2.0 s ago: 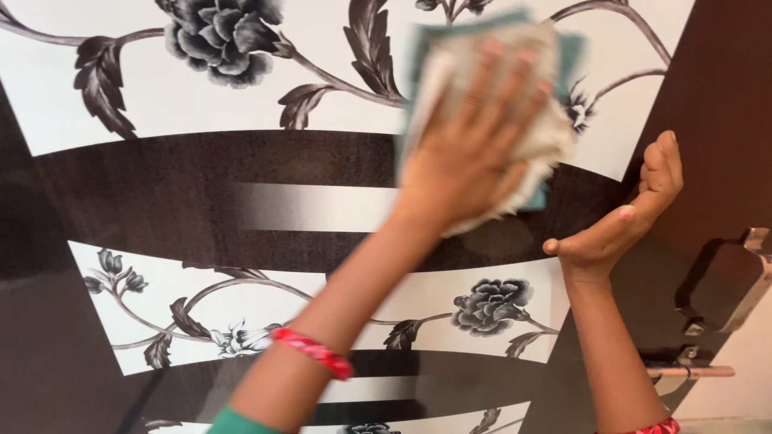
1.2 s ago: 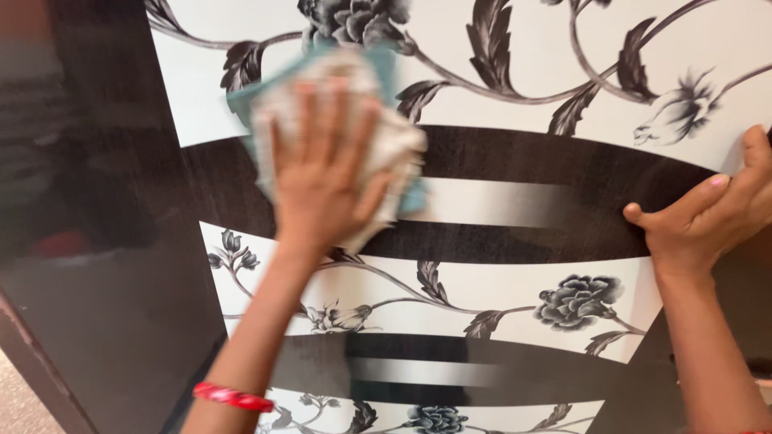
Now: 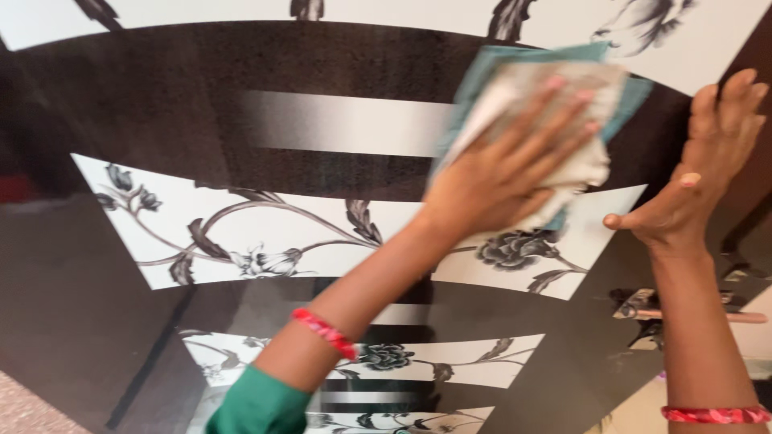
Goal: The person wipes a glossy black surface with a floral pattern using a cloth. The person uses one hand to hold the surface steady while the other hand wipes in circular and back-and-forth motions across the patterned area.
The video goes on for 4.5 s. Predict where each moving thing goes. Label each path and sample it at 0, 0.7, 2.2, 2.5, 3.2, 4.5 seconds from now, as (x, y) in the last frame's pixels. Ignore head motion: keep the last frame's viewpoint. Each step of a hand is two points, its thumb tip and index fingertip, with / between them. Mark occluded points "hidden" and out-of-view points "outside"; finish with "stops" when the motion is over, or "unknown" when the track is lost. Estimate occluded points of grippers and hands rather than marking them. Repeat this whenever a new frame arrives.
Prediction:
white and teal cleaning cloths: (537, 135) (143, 158) (150, 239) (329, 243) (567, 242) (564, 52)
left hand: (563, 192)/(589, 123) (213, 165)/(144, 108) (220, 260)/(179, 208) (375, 276)/(370, 226) (580, 287)/(628, 239) (449, 80)/outside
right hand: (594, 208)/(707, 93) (581, 224)/(676, 125) unknown

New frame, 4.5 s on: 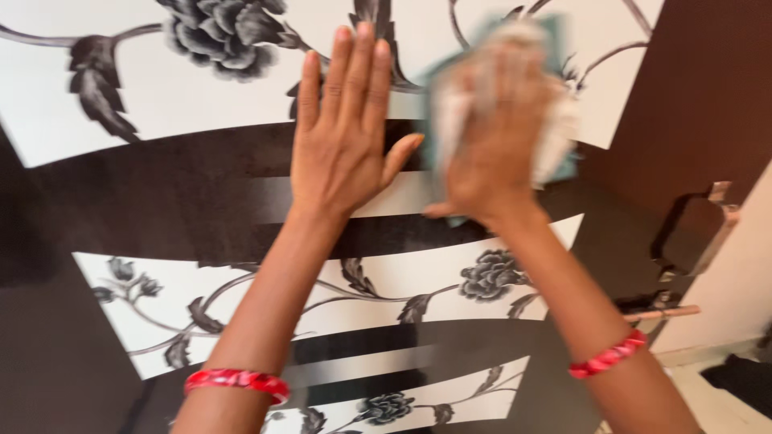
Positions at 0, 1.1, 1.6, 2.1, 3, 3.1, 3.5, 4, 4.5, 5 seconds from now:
white and teal cleaning cloths: (501, 115) (557, 150) (600, 105) (617, 227) (641, 141) (636, 188) (478, 218) (615, 208) (479, 264) (558, 255)
left hand: (420, 137)/(375, 43) (414, 117)/(370, 37) (392, 107)/(371, 38) (388, 106)/(367, 42) (379, 103)/(378, 59) (383, 101)/(379, 59) (380, 102)/(377, 59) (385, 117)/(380, 67) (374, 121)/(373, 76) (372, 122)/(372, 63)
right hand: (435, 139)/(471, 71) (515, 184)/(634, 100) (528, 119)/(617, 41) (575, 209)/(655, 200) (582, 143)/(688, 95) (622, 169)/(682, 152) (406, 261)/(509, 182) (552, 226)/(660, 172) (403, 279)/(484, 224) (497, 270)/(562, 227)

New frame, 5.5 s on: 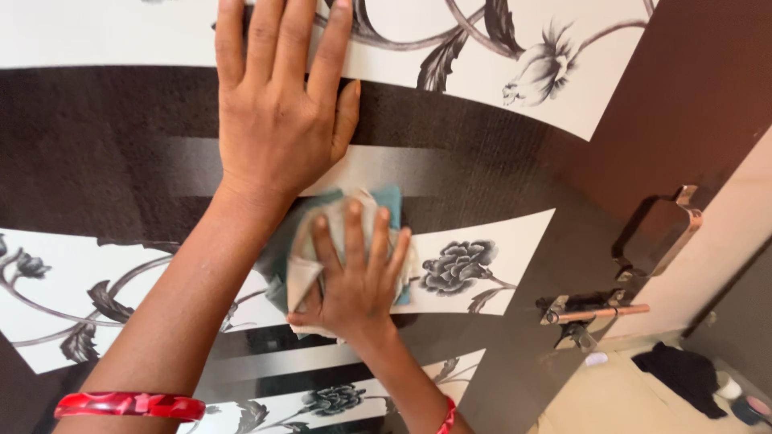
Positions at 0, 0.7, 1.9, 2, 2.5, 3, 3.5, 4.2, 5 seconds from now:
white and teal cleaning cloths: (340, 259) (526, 197) (409, 117) (428, 74) (652, 115) (561, 128) (525, 36) (626, 186) (496, 87)
left hand: (341, 87)/(334, 10) (351, 83)/(334, 8) (388, 113)/outside (381, 105)/outside (357, 92)/(346, 9) (370, 90)/outside (380, 97)/outside (408, 120)/(364, 3) (328, 89)/outside
right hand: (277, 304)/(332, 216) (432, 219)/(569, 159) (350, 170)/(339, 72) (348, 148)/(353, 9) (619, 94)/(709, 61) (467, 151)/(572, 74) (433, 62)/outside (628, 140)/(726, 99) (416, 128)/(488, 5)

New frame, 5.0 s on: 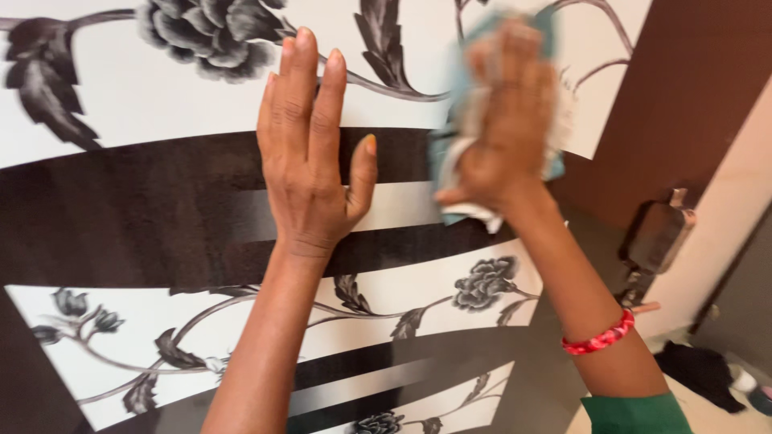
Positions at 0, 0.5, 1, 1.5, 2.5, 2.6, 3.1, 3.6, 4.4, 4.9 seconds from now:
white and teal cleaning cloths: (501, 118) (578, 202) (383, 209) (583, 252) (343, 226) (318, 229) (443, 176) (34, 78) (158, 28) (79, 13)
left hand: (367, 133)/(329, 66) (382, 143)/(356, 69) (368, 142)/(347, 72) (354, 135)/(362, 89) (382, 263)/(370, 198) (357, 252)/(343, 189) (476, 218)/(486, 147) (126, 52)/outside (256, 17)/outside outside
right hand: (434, 157)/(488, 53) (535, 193)/(625, 167) (311, 265)/(329, 173) (532, 268)/(607, 216) (438, 267)/(473, 191) (475, 216)/(498, 157) (519, 204)/(511, 151) (525, 217)/(527, 154) (510, 198)/(516, 150) (491, 206)/(539, 141)

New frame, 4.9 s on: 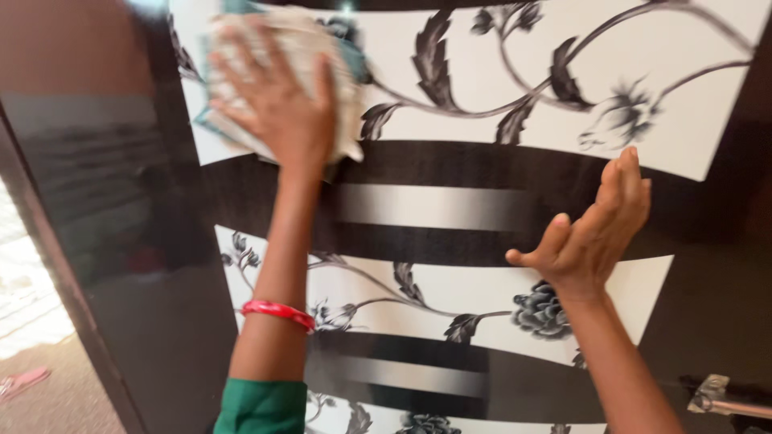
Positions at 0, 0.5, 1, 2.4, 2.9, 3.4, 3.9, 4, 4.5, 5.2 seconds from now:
white and teal cleaning cloths: (283, 84) (633, 125) (313, 78) (356, 152) (335, 150) (601, 213) (315, 194) (270, 191) (419, 165) (283, 200)
left hand: (326, 53)/(255, 15) (674, 167)/(724, 100) (364, 67)/(317, 8) (404, 164)/(376, 110) (380, 149)/(331, 103) (629, 260)/(667, 199) (366, 200)/(337, 149) (318, 196)/(281, 150) (472, 187)/(452, 128) (333, 193)/(293, 148)
right hand: (540, 219)/(609, 161) (575, 223)/(657, 156) (576, 192)/(616, 147) (573, 233)/(642, 165) (570, 255)/(655, 172) (643, 271)/(706, 198) (570, 265)/(636, 195) (572, 265)/(637, 195) (568, 264)/(631, 197) (579, 264)/(635, 205)

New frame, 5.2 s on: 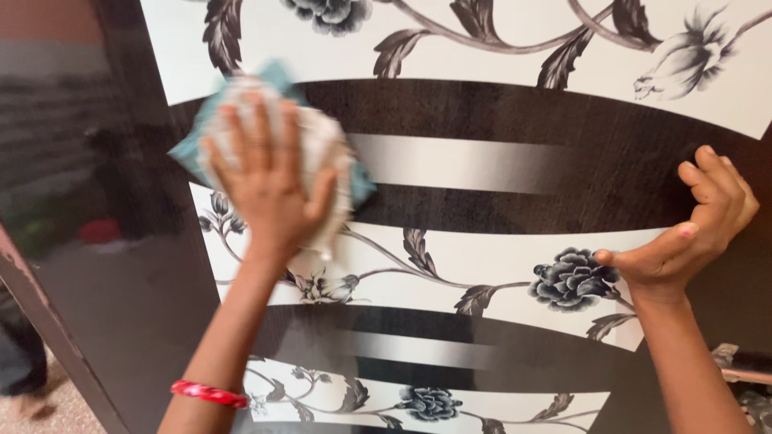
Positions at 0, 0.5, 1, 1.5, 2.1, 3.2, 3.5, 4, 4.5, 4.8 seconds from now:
white and teal cleaning cloths: (271, 163) outside (607, 46) (736, 116) outside (552, 47) (212, 31) (437, 72) (578, 173) (304, 133)
left hand: (329, 155)/(282, 100) outside (654, 99)/(707, 3) (745, 188)/outside outside (608, 84)/outside (271, 22)/outside (499, 83)/outside (623, 223)/(660, 148) (364, 152)/(336, 82)
right hand: (619, 241)/(679, 174) (641, 223)/(689, 162) (659, 227)/(754, 160) (629, 244)/outside (636, 222)/(697, 160) (653, 222)/(719, 158) (636, 224)/(697, 162) (622, 232)/(711, 157) (640, 241)/(735, 161) (619, 244)/(710, 167)

